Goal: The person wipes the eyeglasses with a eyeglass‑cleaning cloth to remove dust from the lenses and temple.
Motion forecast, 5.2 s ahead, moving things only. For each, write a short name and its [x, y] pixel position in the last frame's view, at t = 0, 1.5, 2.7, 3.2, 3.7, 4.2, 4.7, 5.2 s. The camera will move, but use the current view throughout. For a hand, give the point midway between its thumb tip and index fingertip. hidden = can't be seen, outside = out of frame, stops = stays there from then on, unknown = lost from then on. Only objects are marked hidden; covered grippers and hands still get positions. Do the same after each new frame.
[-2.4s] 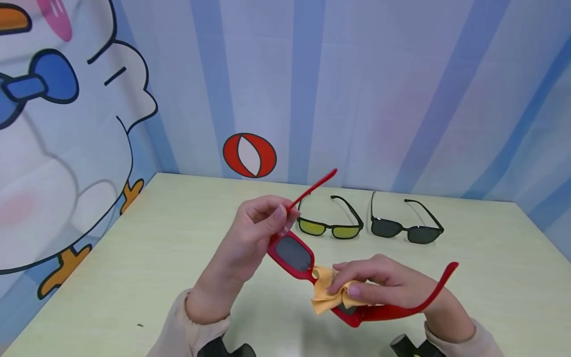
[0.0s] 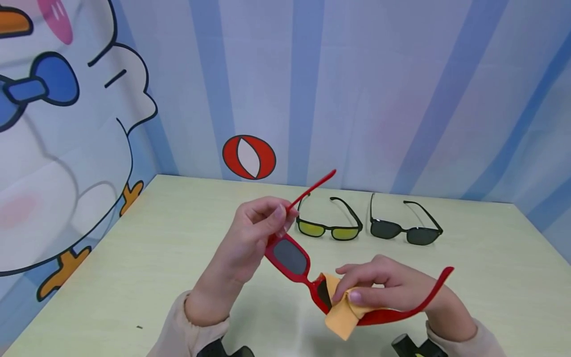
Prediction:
orange cleaning cloth: [344, 310] [336, 306] [332, 298] [335, 294] [344, 299] [345, 309] [337, 304] [335, 280]
left hand: [290, 208] [298, 215] [298, 214] [297, 212] [298, 212] [294, 210] [302, 214] [298, 212]
right hand: [339, 287] [332, 287] [333, 280] [333, 275] [334, 276] [338, 284] [335, 283] [334, 263]

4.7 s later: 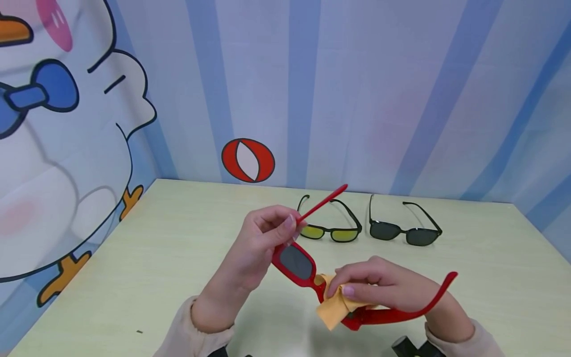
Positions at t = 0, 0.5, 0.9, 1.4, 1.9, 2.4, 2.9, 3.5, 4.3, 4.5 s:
red sunglasses: [315, 287] [316, 280] [309, 273] [312, 263] [306, 270] [317, 273] [330, 281] [331, 276] [332, 277] [329, 273]
orange cleaning cloth: [336, 305] [334, 282] [351, 284] [365, 261] [374, 277] [376, 284] [392, 283] [397, 279] [408, 288] [413, 291]
left hand: [300, 216] [296, 214] [285, 206] [274, 195] [264, 189] [282, 201] [312, 228] [331, 255] [333, 264] [332, 262]
right hand: [334, 285] [333, 265] [340, 257] [358, 232] [369, 258] [369, 258] [382, 254] [388, 259] [401, 269] [408, 263]

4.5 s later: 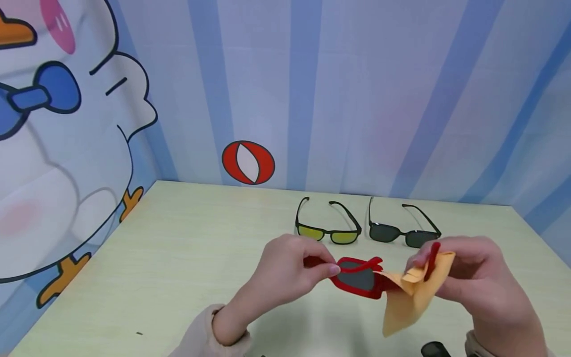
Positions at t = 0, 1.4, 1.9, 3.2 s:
red sunglasses: [330, 274] [346, 339] [363, 344] [312, 254]
orange cleaning cloth: [413, 292] [372, 243] [356, 273] [407, 235]
left hand: [332, 263] [338, 252] [355, 252] [272, 188]
right hand: [408, 264] [380, 218] [354, 242] [422, 202]

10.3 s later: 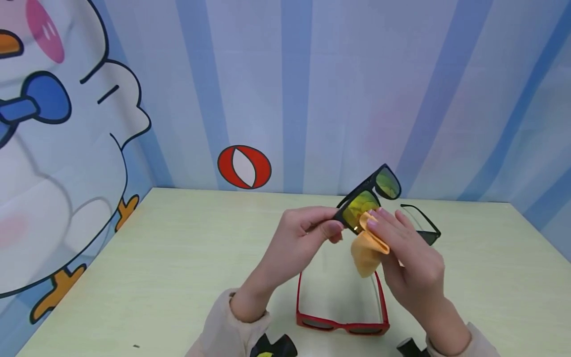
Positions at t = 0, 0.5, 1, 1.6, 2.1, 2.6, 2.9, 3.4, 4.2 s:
orange cleaning cloth: [368, 247] [381, 244] [374, 240] [365, 240] [354, 243] [353, 246] [359, 247] [372, 240] [375, 242]
black sunglasses with yellow lenses: [369, 193] [380, 202] [385, 203] [383, 203] [372, 199] [360, 191] [361, 193] [372, 199] [376, 201]
left hand: [341, 224] [352, 241] [357, 244] [353, 241] [346, 226] [337, 218] [336, 217] [343, 227] [351, 234]
right hand: [365, 227] [377, 219] [382, 221] [359, 230] [353, 233] [352, 234] [357, 230] [371, 221] [372, 221]

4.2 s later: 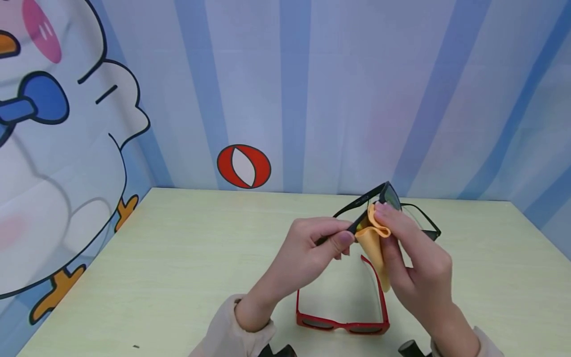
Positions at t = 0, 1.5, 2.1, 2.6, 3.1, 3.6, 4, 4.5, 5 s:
orange cleaning cloth: [374, 242] [365, 245] [372, 243] [358, 251] [359, 254] [374, 248] [374, 248] [358, 252] [361, 258]
left hand: [350, 234] [347, 232] [350, 231] [349, 230] [337, 218] [337, 222] [346, 232] [345, 225] [337, 217]
right hand: [372, 221] [361, 228] [369, 223] [357, 236] [356, 241] [372, 228] [372, 228] [355, 240] [358, 243]

